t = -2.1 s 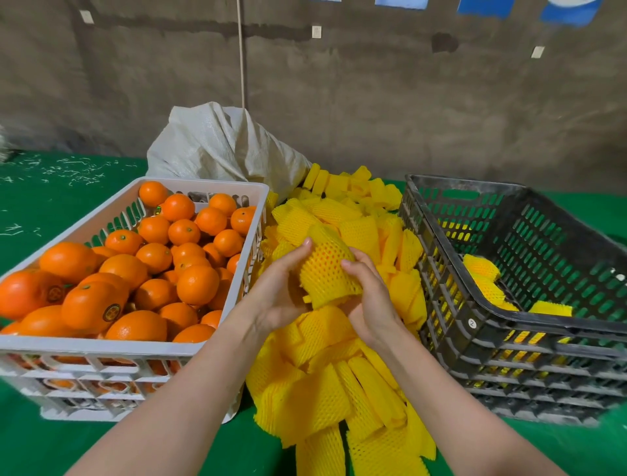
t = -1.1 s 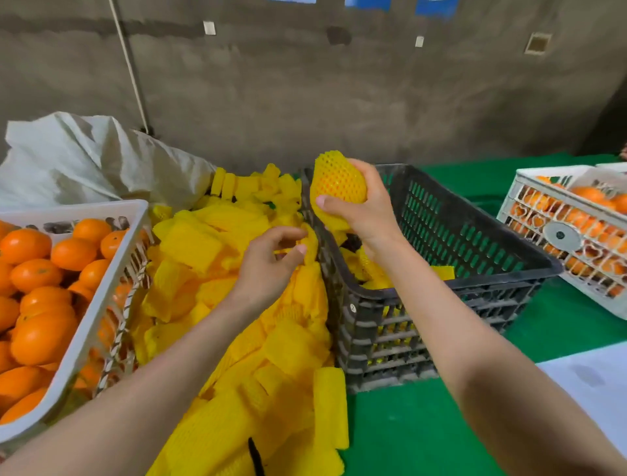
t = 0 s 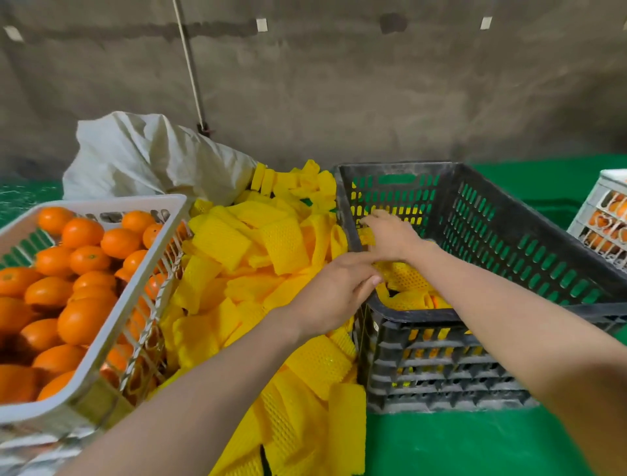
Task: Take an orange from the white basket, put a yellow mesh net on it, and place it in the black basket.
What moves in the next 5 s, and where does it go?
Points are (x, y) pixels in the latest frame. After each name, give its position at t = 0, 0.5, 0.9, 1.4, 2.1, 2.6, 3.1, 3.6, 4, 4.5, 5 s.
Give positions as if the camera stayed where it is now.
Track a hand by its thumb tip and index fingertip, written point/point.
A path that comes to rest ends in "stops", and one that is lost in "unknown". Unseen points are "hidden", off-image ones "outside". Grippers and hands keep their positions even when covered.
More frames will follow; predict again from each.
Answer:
orange: (86, 320) (86, 320) (86, 320) (90, 305) (96, 281) (140, 261) (157, 281) (152, 278) (188, 288) (186, 272) (189, 280)
yellow mesh net: hidden hidden (262, 332) (256, 330) (180, 318) (191, 329) (233, 310) (217, 311) (217, 301) (212, 287) (203, 286)
left hand: (375, 276)/(377, 278) (252, 297)/(262, 276) (141, 299)/(153, 281) (87, 293)/(113, 277) (111, 306)/(89, 245) (165, 292)/(134, 229) (177, 319)/(181, 246) (153, 273)/(174, 243) (163, 255)/(199, 255) (171, 258)/(204, 241) (158, 242)/(214, 241)
right hand: (364, 246)/(361, 217) (277, 281)/(268, 276) (293, 337)/(290, 335) (280, 330)/(272, 320) (176, 297)/(179, 289) (174, 278)/(155, 276) (240, 261)/(239, 253) (196, 273)/(192, 270) (195, 261)/(190, 262) (203, 244)/(211, 252) (201, 219)/(206, 246)

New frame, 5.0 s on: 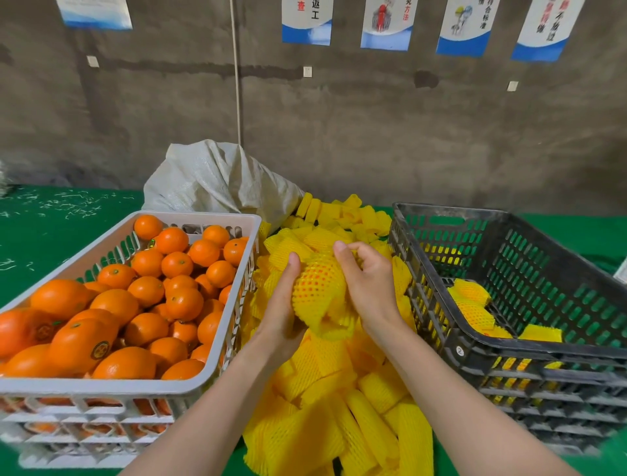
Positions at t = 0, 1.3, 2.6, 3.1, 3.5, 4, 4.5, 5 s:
orange: (319, 289) (330, 312) (335, 312) (387, 269) (473, 250) hidden hidden hidden
yellow mesh net: (324, 295) (328, 307) (334, 309) (385, 269) (470, 253) hidden hidden hidden
left hand: (301, 254)/(336, 259) (303, 273)/(317, 293) (345, 300)/(340, 282) (368, 236)/(385, 239) (455, 280)/(463, 272) (467, 293)/(469, 292) (364, 277)/(365, 277) (241, 283)/(248, 286)
right hand: (334, 240)/(333, 262) (339, 278)/(323, 290) (357, 279)/(354, 268) (365, 273)/(381, 241) (453, 252)/(461, 230) (440, 310)/(435, 306) (382, 259)/(379, 254) (258, 352)/(261, 314)

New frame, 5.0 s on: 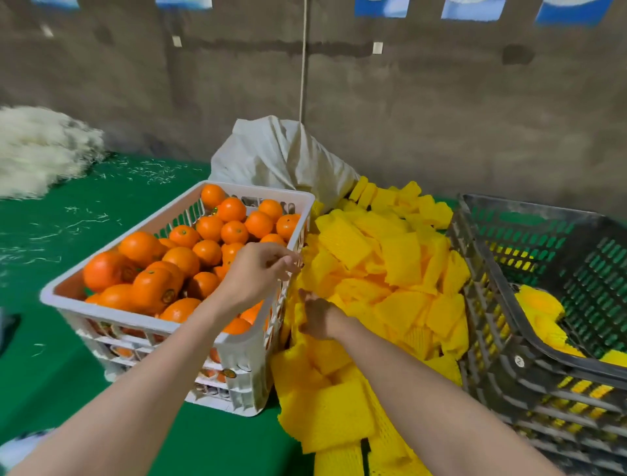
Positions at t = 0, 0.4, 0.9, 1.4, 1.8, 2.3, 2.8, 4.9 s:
orange: (241, 269) (243, 269) (246, 266) (276, 232) (299, 232) (321, 236) (320, 257) (340, 272)
yellow mesh net: hidden (316, 312) (309, 288) (326, 265) (311, 284) (345, 290) (356, 294) (347, 271)
left hand: (291, 254)/(297, 259) (226, 252)/(243, 235) (236, 278)/(239, 250) (268, 223)/(272, 218) (287, 202)/(312, 228) (309, 220)/(317, 229) (308, 239)/(315, 247) (321, 236)/(336, 250)
right hand: (300, 324)/(306, 289) (314, 292)/(315, 279) (309, 259)/(305, 256) (327, 237)/(318, 229) (309, 247)/(298, 248) (335, 254)/(322, 257) (340, 261)/(325, 263) unknown

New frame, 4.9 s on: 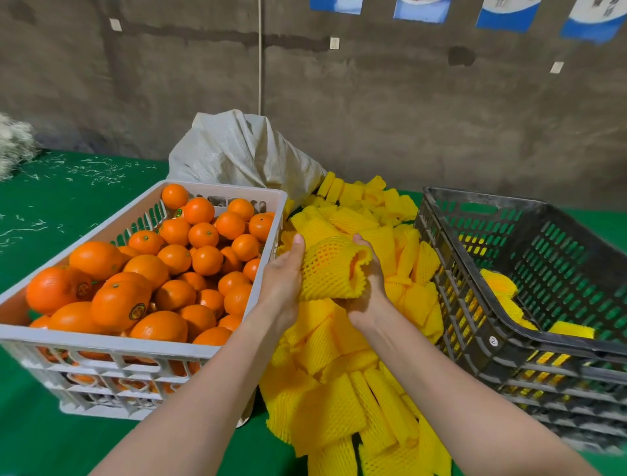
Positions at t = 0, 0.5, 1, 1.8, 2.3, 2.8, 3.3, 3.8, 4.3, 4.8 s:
orange: (321, 270) (328, 268) (332, 275) (335, 292) (336, 294) (359, 282) (423, 261) (539, 244) hidden hidden
yellow mesh net: (332, 269) (329, 268) (333, 273) (333, 296) (336, 295) (359, 284) (422, 263) (536, 248) hidden hidden
left hand: (304, 235)/(320, 248) (311, 237)/(323, 240) (310, 233)/(319, 253) (336, 258)/(359, 280) (330, 247)/(357, 269) (343, 247)/(355, 253) (408, 232)/(420, 243) (514, 264)/(514, 250) (518, 302)/(522, 287) (481, 295)/(478, 295)

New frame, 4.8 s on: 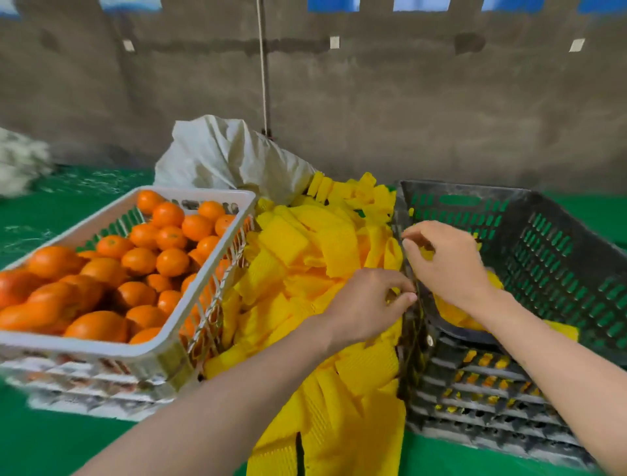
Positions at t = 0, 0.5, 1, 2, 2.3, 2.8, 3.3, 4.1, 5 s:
orange: hidden hidden hidden (151, 264) (153, 279) (155, 259) (213, 262) (234, 286) (261, 282)
yellow mesh net: hidden hidden hidden hidden hidden hidden (228, 345) (279, 344) (291, 313)
large reddish orange: (14, 288) (14, 288) outside (81, 282) (110, 298) (93, 298) (87, 292) stops
left hand: (411, 291)/(411, 292) (146, 250)/(150, 245) (43, 276)/(66, 264) (103, 244)/(85, 221) (133, 256)/(135, 266) (128, 255)/(141, 242) (229, 271)/(231, 240) (250, 291)/(247, 255) (267, 277)/(273, 272)
right hand: (405, 239)/(402, 236) (236, 271)/(235, 271) (20, 305)/(63, 261) (137, 270)/(144, 249) (146, 297)/(167, 262) (150, 267)/(149, 240) (219, 254)/(222, 256) (306, 313)/(302, 291) (280, 286)/(270, 285)

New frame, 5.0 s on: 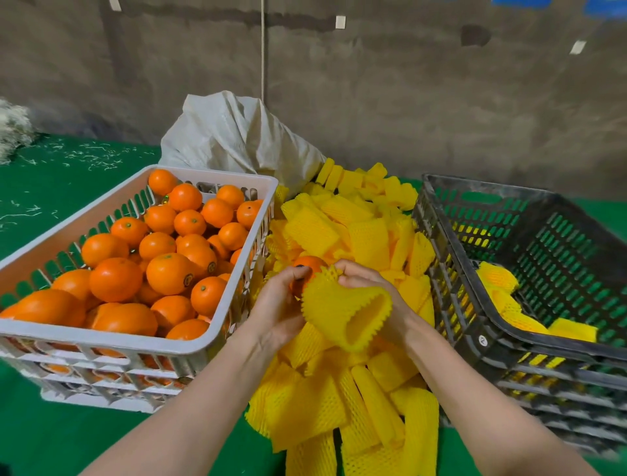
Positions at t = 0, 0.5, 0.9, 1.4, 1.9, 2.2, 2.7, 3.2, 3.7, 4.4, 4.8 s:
orange: (309, 276) (318, 277) (324, 286) (327, 284) (328, 280) (327, 281) (330, 282) (337, 298) (333, 292) (464, 230) (540, 268)
yellow mesh net: (345, 309) (335, 299) (326, 296) (327, 284) (332, 279) (330, 281) (329, 284) (337, 304) (337, 300) (503, 243) (567, 280)
left hand: (315, 271)/(321, 266) (317, 263)/(326, 254) (305, 254)/(328, 259) (303, 245)/(317, 250) (291, 231)/(304, 270) (296, 242)/(310, 263) (328, 239)/(352, 265) (349, 257)/(367, 288) (340, 256)/(318, 257) (431, 221)/(419, 204) (536, 303)/(549, 286)
right hand: (335, 282)/(330, 281) (343, 261)/(331, 266) (345, 259)/(337, 266) (351, 249)/(322, 272) (343, 246)/(313, 262) (350, 252)/(325, 252) (353, 254)/(346, 261) (347, 250)/(375, 278) (342, 276)/(343, 253) (436, 235)/(457, 204) (525, 284)/(526, 260)

